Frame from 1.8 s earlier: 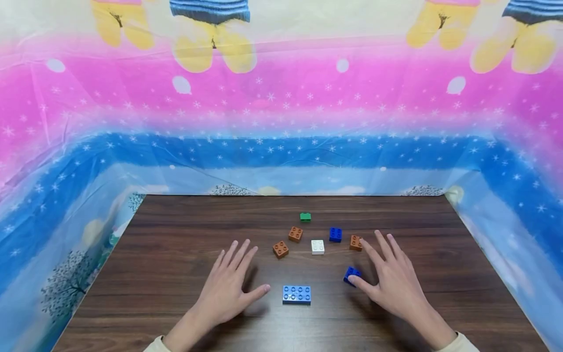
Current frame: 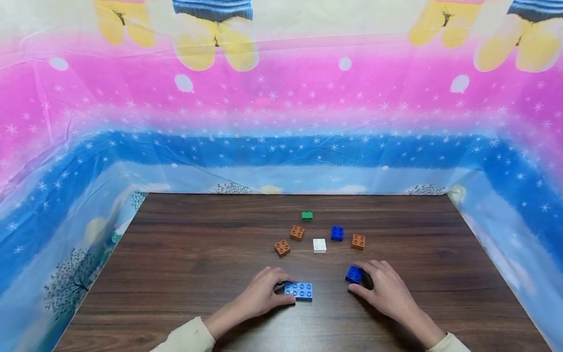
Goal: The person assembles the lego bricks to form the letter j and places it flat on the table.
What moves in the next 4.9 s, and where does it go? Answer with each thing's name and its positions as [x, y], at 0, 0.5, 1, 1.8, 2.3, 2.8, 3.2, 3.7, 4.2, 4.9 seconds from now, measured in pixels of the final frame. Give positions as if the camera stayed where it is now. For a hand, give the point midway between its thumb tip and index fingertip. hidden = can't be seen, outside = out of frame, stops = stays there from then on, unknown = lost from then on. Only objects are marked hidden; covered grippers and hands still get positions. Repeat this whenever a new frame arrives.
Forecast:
long light blue brick: [298, 290] [300, 282] [303, 275] [305, 272] stops
dark blue square brick: [355, 275] [354, 275] [354, 272] [337, 262] [325, 264] [320, 267] stops
left hand: [291, 284] [293, 277] [295, 269] stops
right hand: [343, 270] [344, 270] [345, 266] [328, 257] [316, 259] [312, 262] stops

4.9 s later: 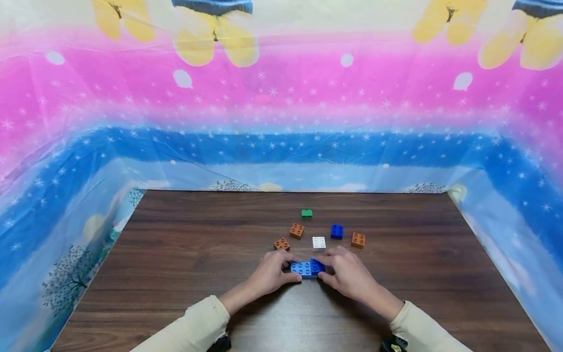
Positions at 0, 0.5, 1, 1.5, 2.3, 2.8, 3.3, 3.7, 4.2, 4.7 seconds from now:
left hand: [296, 264] [296, 265] [296, 265] [296, 264] [289, 254] [280, 237] stops

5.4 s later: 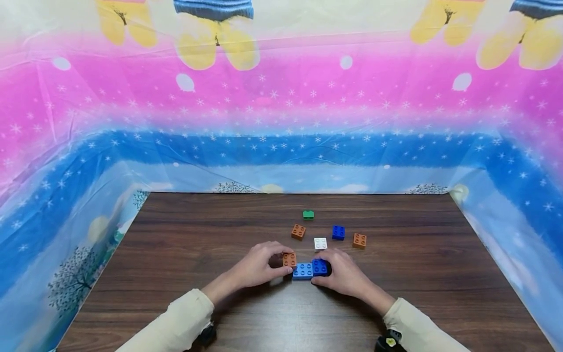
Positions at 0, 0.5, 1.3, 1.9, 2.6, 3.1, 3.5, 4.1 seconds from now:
left hand: [288, 256] [290, 261] [290, 263] [291, 265] [292, 264] [298, 263] [304, 264] [308, 264]
right hand: [305, 265] [305, 265] [305, 265] [304, 266] [305, 265] [306, 265] [322, 261] [339, 245]

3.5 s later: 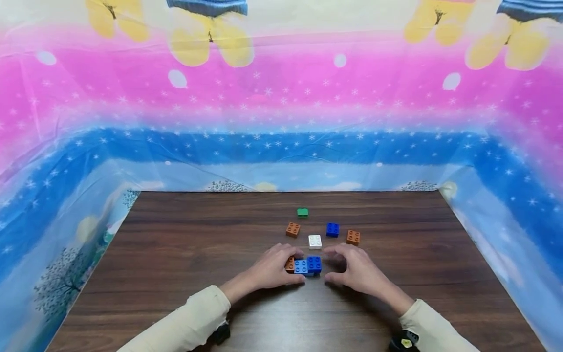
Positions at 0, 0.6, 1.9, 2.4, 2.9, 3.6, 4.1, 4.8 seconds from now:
orange square brick: [354, 237] [354, 237] [354, 237] [353, 236] [354, 236] [353, 237] [343, 236] [322, 253]
right hand: [317, 259] [333, 243] [342, 234] [343, 234] [343, 234] [343, 235] [332, 234] [311, 250]

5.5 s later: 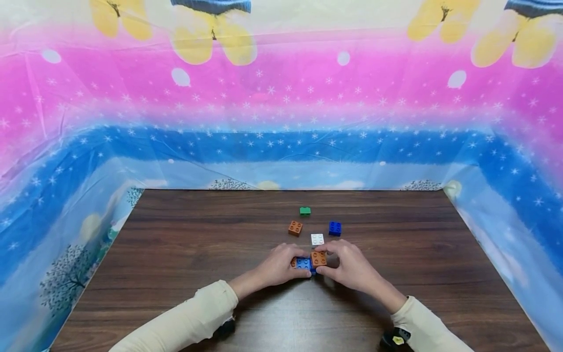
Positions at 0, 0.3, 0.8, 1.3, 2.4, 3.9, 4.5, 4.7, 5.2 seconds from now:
right hand: [308, 256] [308, 256] [307, 256] [307, 257] [308, 257] [315, 242] [326, 225] stops

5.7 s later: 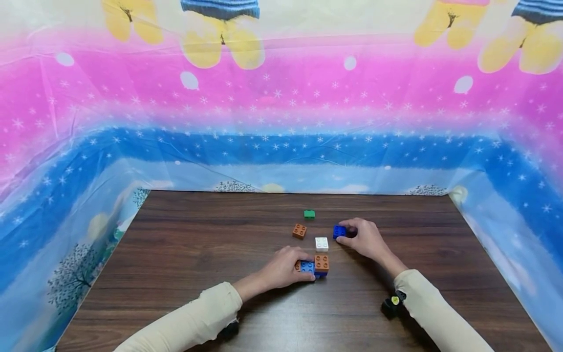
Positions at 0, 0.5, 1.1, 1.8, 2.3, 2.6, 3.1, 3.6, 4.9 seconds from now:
dark blue square brick: [340, 232] [340, 231] [341, 230] [335, 235] [329, 248] [325, 252] [323, 257] stops
right hand: [330, 229] [331, 228] [331, 227] [325, 234] [319, 245] [316, 249] [313, 255] stops

